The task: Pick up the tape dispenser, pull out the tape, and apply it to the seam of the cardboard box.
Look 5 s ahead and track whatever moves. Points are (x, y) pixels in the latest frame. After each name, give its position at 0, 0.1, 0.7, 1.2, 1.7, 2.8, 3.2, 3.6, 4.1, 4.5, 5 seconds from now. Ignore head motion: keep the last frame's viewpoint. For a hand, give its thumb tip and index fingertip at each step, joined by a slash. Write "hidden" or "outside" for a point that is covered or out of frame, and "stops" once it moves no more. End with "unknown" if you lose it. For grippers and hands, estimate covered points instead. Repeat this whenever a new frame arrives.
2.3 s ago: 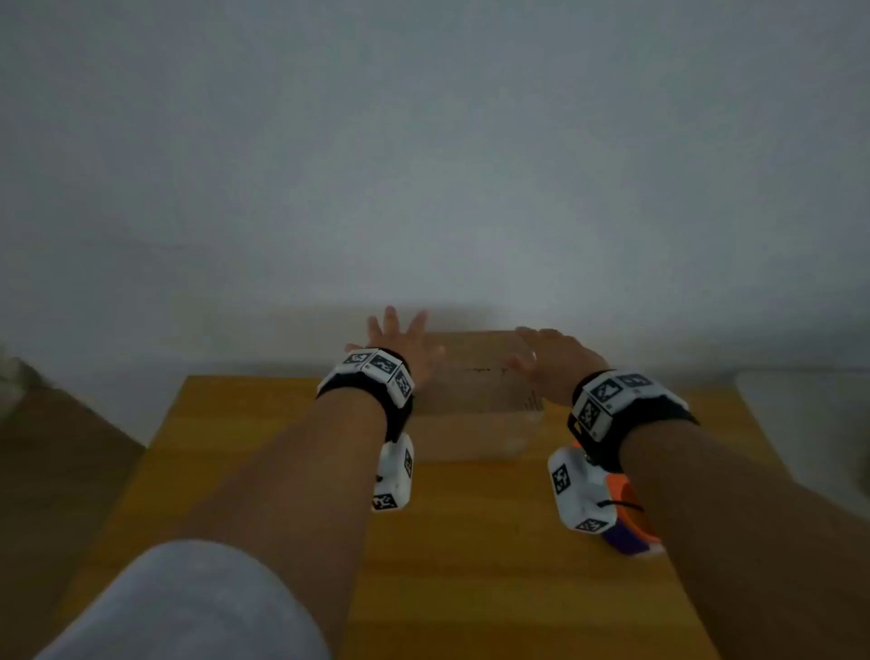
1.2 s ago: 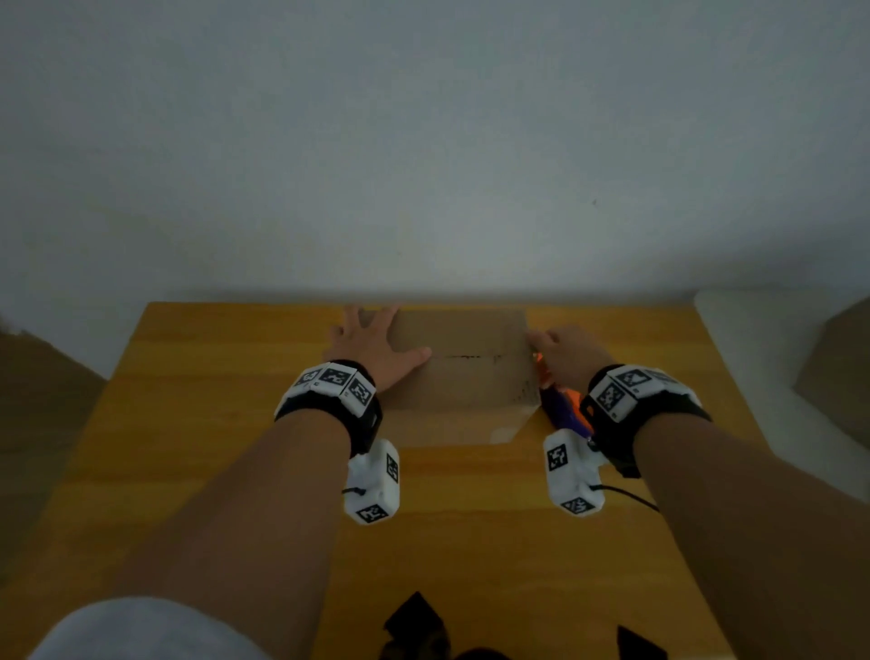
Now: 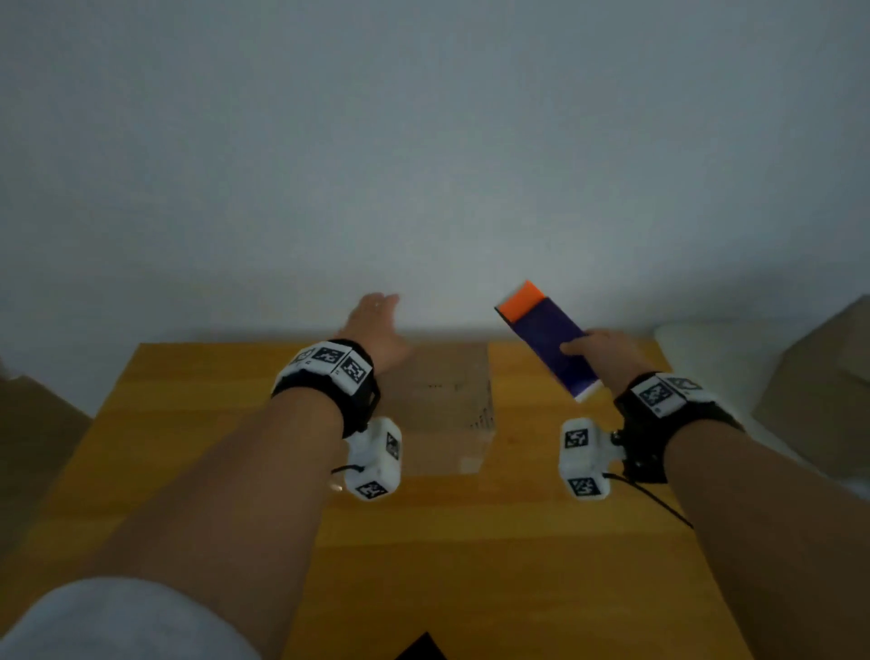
purple and orange tape dispenser: (549, 340) (540, 311) (435, 307) (406, 309) (390, 335) (358, 351) (354, 366) (346, 366) (350, 366) (359, 361) (381, 363)
left hand: (415, 344)/(395, 294) (434, 300)/(416, 286) (380, 257)/(402, 294) (366, 302)/(387, 307) (340, 333)/(350, 336) (286, 368)/(287, 372) (288, 384)/(281, 396) (297, 389)/(292, 404) (318, 381)/(295, 397) (337, 371)/(324, 380) (338, 372)/(326, 378)
right hand: (563, 347)/(564, 353) (557, 319)/(558, 325) (477, 302)/(482, 307) (452, 306)/(451, 309) (402, 360)/(407, 308) (407, 366)/(367, 313) (394, 373)/(362, 339) (386, 376)/(359, 346) (379, 379)/(360, 347) (396, 372)/(361, 324) (420, 370)/(374, 329)

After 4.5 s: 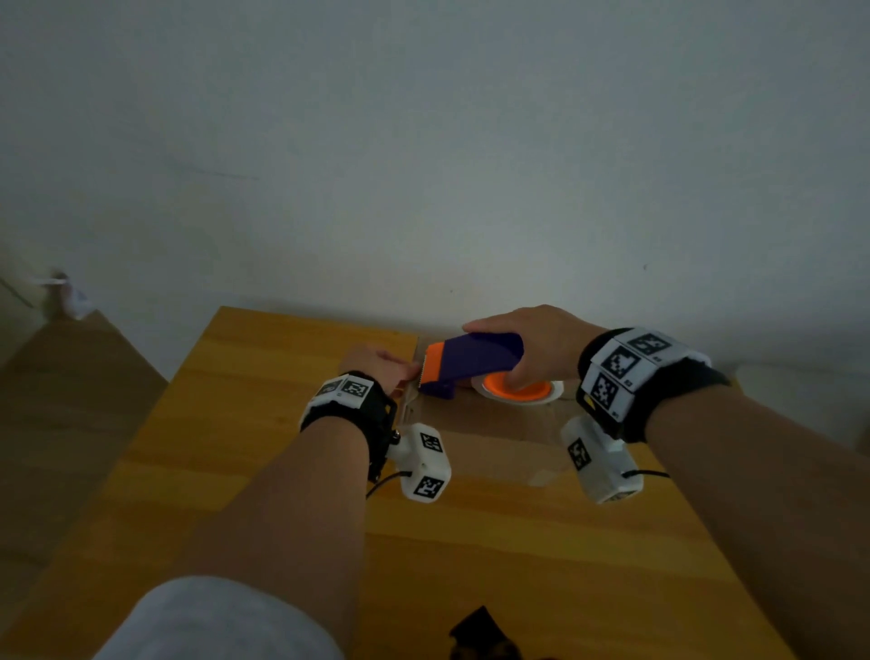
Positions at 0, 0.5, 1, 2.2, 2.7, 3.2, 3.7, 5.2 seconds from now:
brown cardboard box: (487, 412) (487, 412) (487, 412) (487, 402) (503, 402) (536, 406) stops
purple and orange tape dispenser: (488, 363) (505, 367) (558, 372) (529, 369) (544, 368) (599, 382) (593, 388) (622, 399)
left hand: (427, 364)/(413, 370) (427, 364)/(413, 368) (416, 361)/(396, 360) (455, 353)/(454, 321) (458, 354)/(451, 324) (459, 356)/(451, 322) (504, 372)/(465, 319) (482, 360)/(461, 324)
right hand: (498, 375)/(464, 321) (525, 378)/(477, 328) (573, 380)/(520, 334) (536, 383)/(504, 331) (563, 381)/(515, 333) (619, 393)/(564, 345) (609, 401)/(556, 352) (637, 411)/(584, 357)

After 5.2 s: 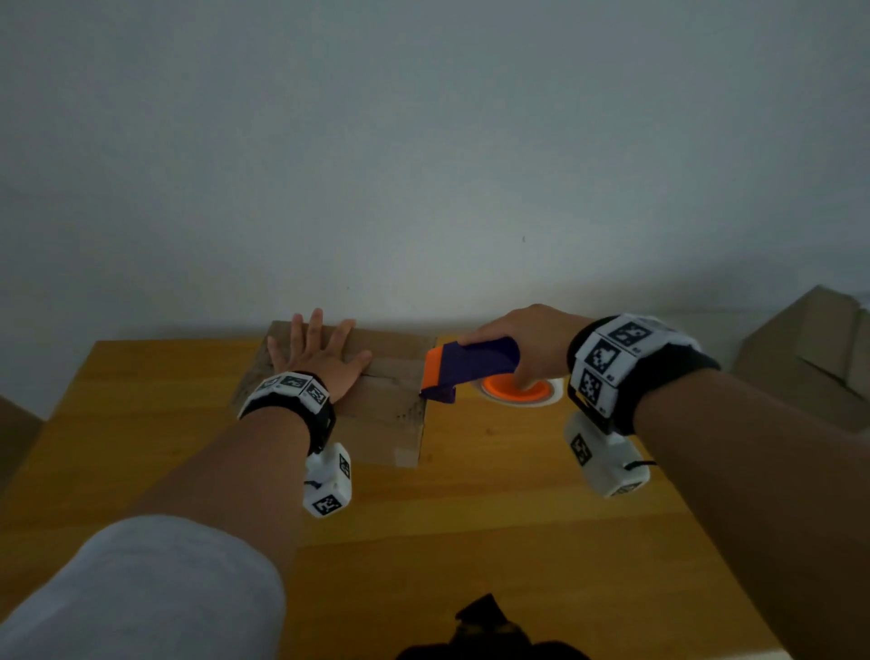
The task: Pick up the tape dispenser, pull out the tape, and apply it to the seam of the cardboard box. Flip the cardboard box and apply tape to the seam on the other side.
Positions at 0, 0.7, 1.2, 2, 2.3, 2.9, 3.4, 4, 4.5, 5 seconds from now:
brown cardboard box: (340, 391) (340, 391) (340, 391) (340, 391) (340, 391) (336, 391) (329, 387) (345, 389) (360, 391) (370, 424)
purple and orange tape dispenser: (488, 367) (497, 373) (527, 385) (486, 375) (485, 403) (483, 406) (478, 413) stops
left hand: (370, 352)/(349, 319) (423, 365)/(396, 327) (423, 366)/(400, 327) (419, 363)/(401, 326) (419, 365)/(402, 328) (313, 343)/(291, 309) (332, 352)/(294, 315) (304, 364)/(281, 341) (352, 359)/(332, 342) (343, 390)/(326, 348)
right hand: (507, 376)/(457, 334) (527, 384)/(473, 337) (551, 394)/(496, 349) (508, 377)/(462, 357) (477, 401)/(469, 385) (486, 427)/(470, 384) (426, 342)/(447, 387) (444, 355)/(446, 361) (445, 379)/(454, 397) (437, 369)/(442, 339)

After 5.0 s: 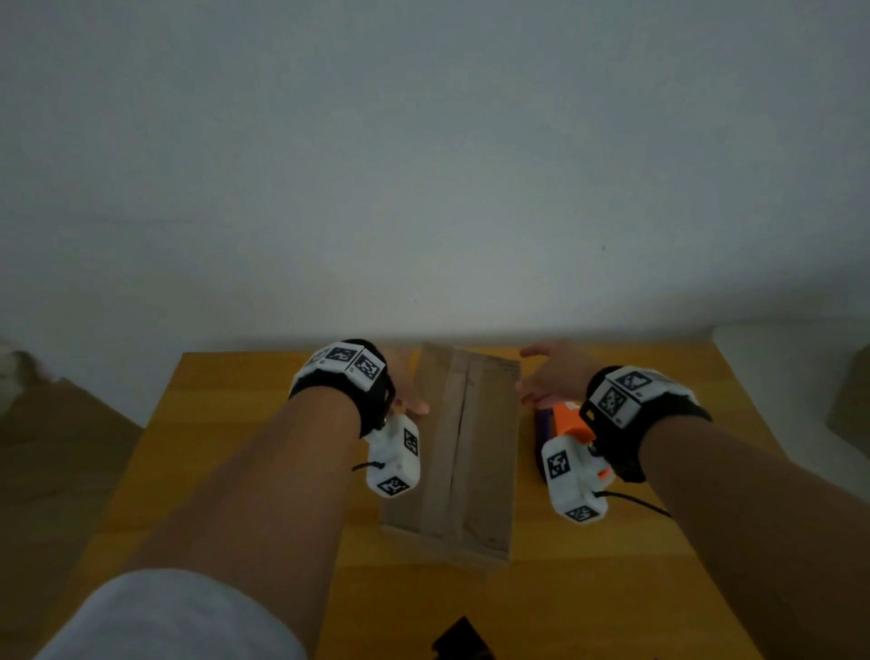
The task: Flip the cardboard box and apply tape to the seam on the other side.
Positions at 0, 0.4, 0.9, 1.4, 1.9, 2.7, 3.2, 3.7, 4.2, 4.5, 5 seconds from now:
brown cardboard box: (455, 449) (462, 451) (489, 459) stops
purple and orange tape dispenser: (565, 438) (565, 438) (565, 438) (561, 428) (596, 369) (525, 337) (509, 331) (565, 332) (580, 332) (572, 333) (573, 340)
left hand: (424, 410)/(401, 365) (430, 375)/(410, 357) (447, 375)/(431, 375) (450, 372)/(433, 370) (455, 330)/(453, 330) (453, 321)/(454, 325) (443, 330)/(440, 333) (408, 358)/(406, 354) (431, 354)/(420, 344) (430, 360)/(420, 349) (433, 360)/(421, 353)
right hand: (521, 390)/(521, 357) (508, 380)/(506, 359) (545, 431)/(583, 443) (543, 457)/(559, 420) (610, 356)/(621, 369) (534, 373)/(544, 337) (547, 366)/(543, 322) (584, 354)/(587, 318) (579, 347)/(602, 319) (571, 348)/(594, 320) (577, 349)/(595, 322)

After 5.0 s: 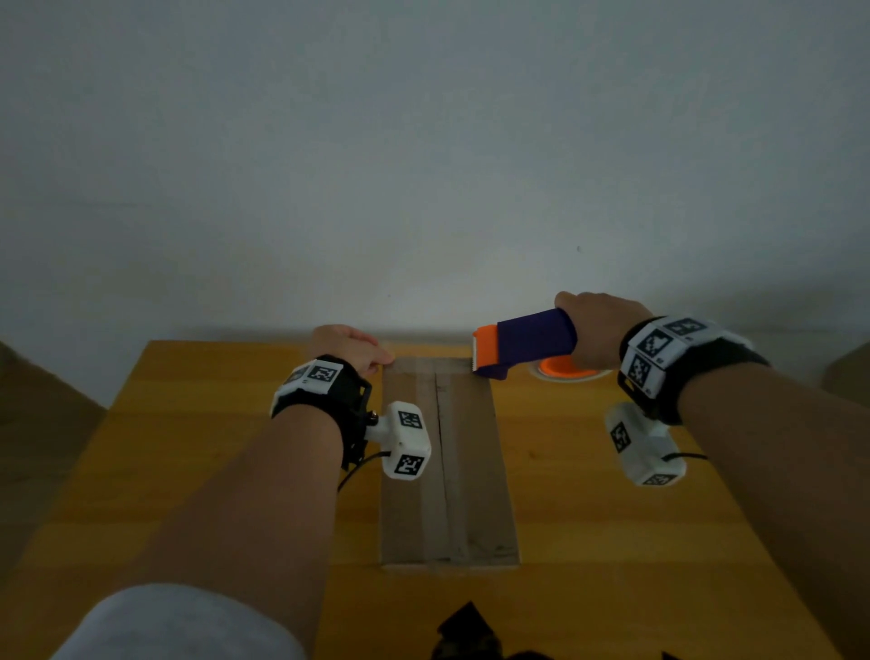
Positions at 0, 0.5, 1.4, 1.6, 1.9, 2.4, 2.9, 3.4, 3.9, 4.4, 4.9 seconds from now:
purple and orange tape dispenser: (534, 343) (531, 348) (529, 355) (528, 355) (528, 353) (543, 358) (556, 361) (558, 366) (534, 353) (516, 344) (521, 363)
left hand: (395, 358)/(383, 350) (393, 351)/(368, 336) (415, 353)/(413, 349) (407, 350)/(409, 350) (449, 358)/(453, 355) (460, 364)/(461, 361) (458, 364)/(459, 362) (458, 363)/(459, 361) (458, 365)/(457, 363) stops
right hand: (540, 352)/(561, 325) (536, 367)/(555, 322) (529, 368)/(558, 344) (528, 371)/(557, 345) (529, 368)/(557, 343) (539, 376)/(566, 348) (552, 387)/(576, 353) (555, 394)/(582, 358) (561, 357)/(561, 323) (541, 324)/(543, 315) (538, 364)/(532, 332)

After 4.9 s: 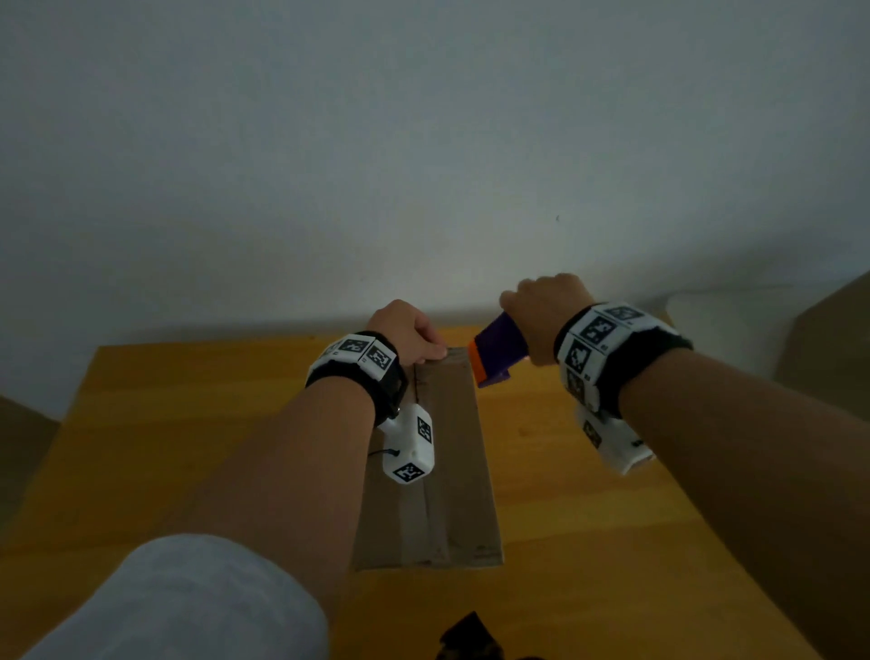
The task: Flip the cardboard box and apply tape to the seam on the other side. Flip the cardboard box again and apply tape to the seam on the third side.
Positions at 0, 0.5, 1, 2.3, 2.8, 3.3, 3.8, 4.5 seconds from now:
brown cardboard box: (426, 456) (426, 456) (426, 456) (408, 454) (418, 464) (376, 456) (385, 456) (399, 474)
purple and orange tape dispenser: (508, 343) (527, 373) (513, 395) (520, 410) (520, 410) (520, 410) (520, 410) (516, 398)
left hand: (445, 351)/(442, 352) (436, 347)/(441, 339) (416, 345)/(411, 345) (389, 351)/(400, 335) (452, 389)/(441, 353) (382, 409)/(362, 372) (384, 427)/(324, 409) (385, 389)/(362, 362)
right hand: (526, 342)/(516, 309) (516, 383)/(550, 376) (528, 416)/(534, 405) (478, 353)/(478, 360) (512, 377)/(512, 393) (471, 378)/(483, 400) (463, 387)/(474, 394) (508, 395)/(541, 413)

